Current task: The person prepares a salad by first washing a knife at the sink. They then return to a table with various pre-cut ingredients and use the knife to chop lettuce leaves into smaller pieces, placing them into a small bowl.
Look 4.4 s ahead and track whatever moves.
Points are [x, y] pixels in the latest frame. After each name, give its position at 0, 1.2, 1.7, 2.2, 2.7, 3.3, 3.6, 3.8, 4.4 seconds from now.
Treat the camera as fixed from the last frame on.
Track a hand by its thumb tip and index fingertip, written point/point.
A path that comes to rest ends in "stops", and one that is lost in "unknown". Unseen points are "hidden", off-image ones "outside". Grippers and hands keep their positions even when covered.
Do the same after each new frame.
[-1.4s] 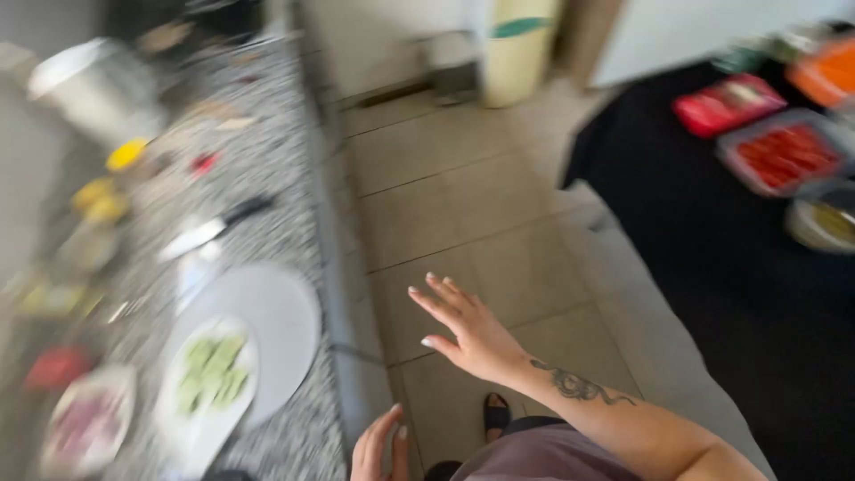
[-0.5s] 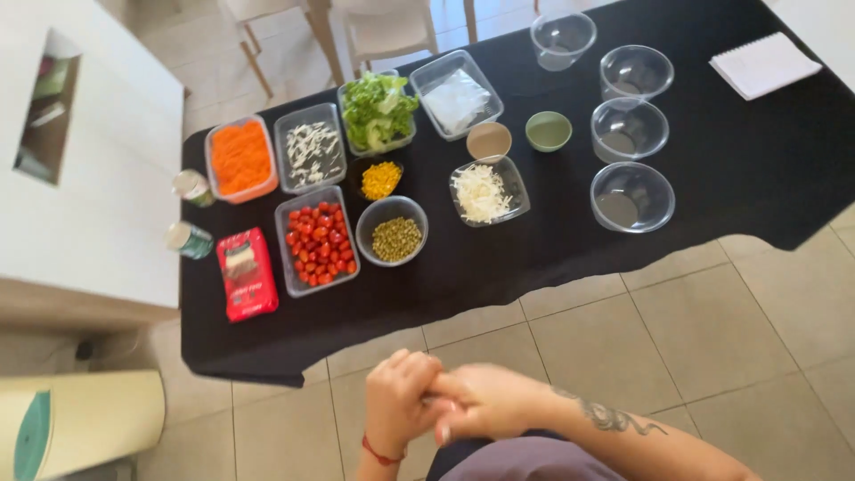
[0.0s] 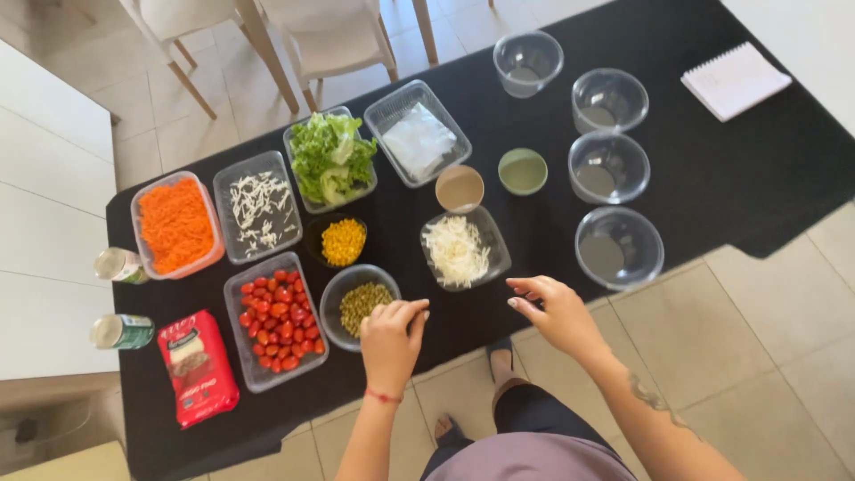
clear square tub of shredded cheese: [465, 249] [465, 249] [465, 249] [465, 249] [462, 256] [459, 267] [460, 265] [458, 265] [450, 262]
left hand: [423, 314]/[427, 306] [446, 283]/[442, 283] [475, 281]/[444, 285] [443, 277]/[438, 268] [433, 280]/[423, 268] [436, 295]/[426, 278] [441, 294]/[423, 276] [441, 292]/[423, 273] [432, 293]/[429, 273]
right hand: [512, 303]/[508, 285] [481, 284]/[474, 270] [468, 253]/[466, 252] [474, 251]/[452, 248] [493, 256]/[486, 226] [487, 223]/[479, 196] [496, 230]/[489, 207] [489, 262]/[487, 236] [483, 263]/[461, 239]

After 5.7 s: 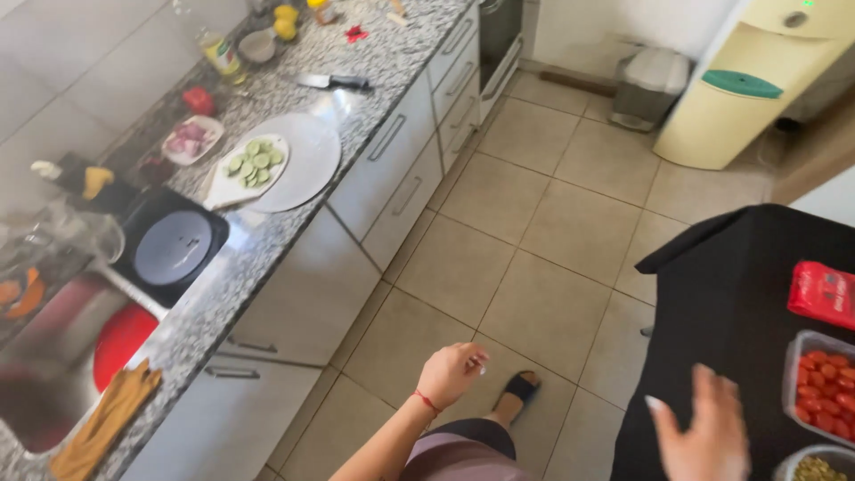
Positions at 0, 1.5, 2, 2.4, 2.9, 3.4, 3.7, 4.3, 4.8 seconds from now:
small knife with cream handle: [397, 12] [397, 12] [388, 5] [396, 14] [446, 86] [595, 301] [666, 431] [769, 374] [444, 254]
right hand: [654, 400]/[705, 367] [395, 25]/[392, 12] [401, 18]/[398, 10] [403, 24]/[401, 25] [449, 94]/[456, 88] [591, 313]/[598, 312] [651, 455]/[657, 451] [784, 417]/[780, 406] [476, 272]/[466, 269]

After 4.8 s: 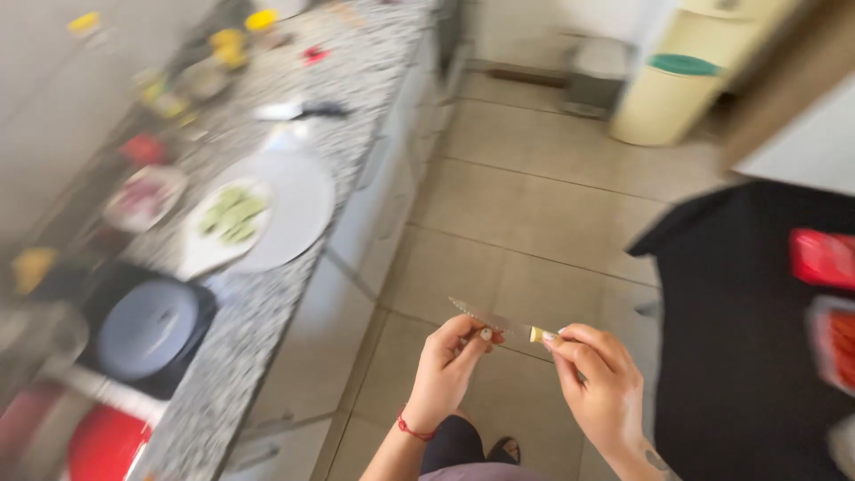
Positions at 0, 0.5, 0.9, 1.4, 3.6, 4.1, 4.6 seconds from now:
small knife with cream handle: [521, 330] [131, 329] [62, 374] [33, 420] outside [182, 275] [708, 449]
left hand: [491, 330]/[496, 342] [104, 383]/[118, 385] outside [6, 359]/outside unknown
right hand: [560, 344]/[552, 345] [212, 322]/[188, 319] [126, 365]/[115, 363] [69, 416]/[69, 413] [63, 366]/[57, 352] [235, 289]/[231, 270] [647, 466]/[673, 448]

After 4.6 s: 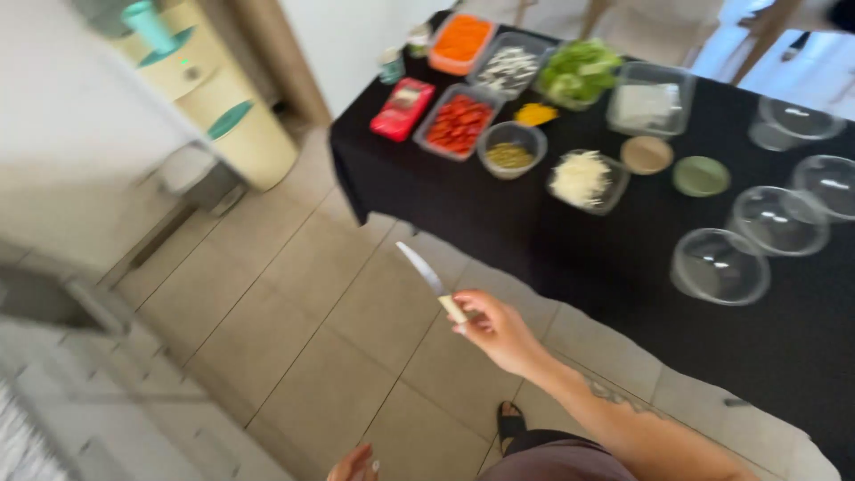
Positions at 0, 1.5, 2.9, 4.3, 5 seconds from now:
small knife with cream handle: [438, 289] [610, 147] [626, 144] [636, 156] [674, 215]
bunch of lettuce leaves: hidden [591, 47] [560, 6] [581, 28] [581, 25]
left hand: [374, 467]/[368, 443] [593, 53]/[592, 47] outside/[564, 6] [582, 30]/[580, 32] [608, 10]/[591, 16]
right hand: [458, 328]/[452, 301] [605, 159]/[608, 158] [617, 152]/[616, 152] [622, 162]/[622, 163] [649, 212]/[652, 229]

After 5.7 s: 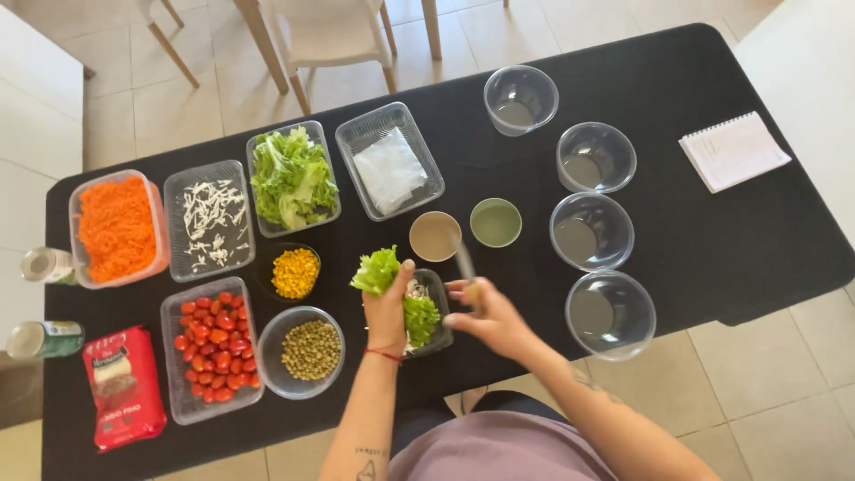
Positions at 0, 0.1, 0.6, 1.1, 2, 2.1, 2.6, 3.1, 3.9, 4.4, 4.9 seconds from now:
small knife with cream handle: [469, 274] [452, 274] [500, 240] [515, 300] [512, 295] [504, 296] stops
bunch of lettuce leaves: [394, 293] [401, 299] [398, 330] [435, 328] [481, 339] [483, 342] [465, 341] [471, 334] [472, 327] [470, 329] [462, 317]
small green bowl: [496, 222] [496, 222] [507, 232] [514, 295] stops
left hand: [419, 266]/[396, 262] [425, 272]/[400, 270] [405, 302]/[386, 291] [452, 299]/[439, 302] [500, 320]/[501, 311] [507, 325]/[505, 318] [499, 323]/[491, 319] [500, 318]/[488, 314] [492, 319]/[487, 313] [490, 322]/[487, 310] [489, 309]/[474, 303]
right hand: [447, 318]/[465, 302] [435, 313]/[455, 301] [501, 273]/[510, 266] [509, 330]/[525, 325] [514, 311]/[514, 319] [504, 317]/[511, 320] [504, 306]/[505, 325] [505, 304]/[501, 326] [501, 303]/[504, 323] [507, 295]/[509, 328] [515, 283]/[510, 323]

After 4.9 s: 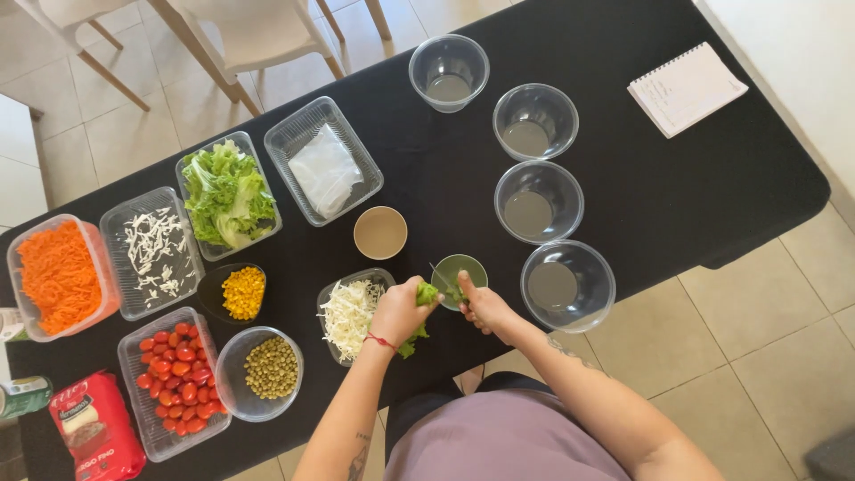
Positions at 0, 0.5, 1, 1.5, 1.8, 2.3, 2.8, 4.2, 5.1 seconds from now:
small knife with cream handle: [449, 285] [444, 283] [439, 284] [452, 281] [445, 281] [456, 282] [458, 279] [453, 283] [432, 280]
bunch of lettuce leaves: [413, 313] [429, 317] [419, 321] [429, 312] [430, 316] [432, 315] [425, 314] [413, 323] [429, 308]
left hand: [439, 300]/[424, 296] [452, 309]/[443, 306] [449, 300]/[441, 303] [450, 304]/[439, 299] [453, 300]/[447, 304] [454, 318]/[442, 287] [455, 306]/[445, 293] [444, 311]/[430, 314] [442, 305]/[435, 304]
right hand: [462, 270]/[463, 311] [437, 309]/[461, 308] [444, 290]/[448, 313] [439, 304]/[463, 308] [443, 295]/[462, 308] [457, 281]/[467, 311] [454, 285]/[460, 303] [456, 291]/[468, 304] [432, 304]/[451, 304]

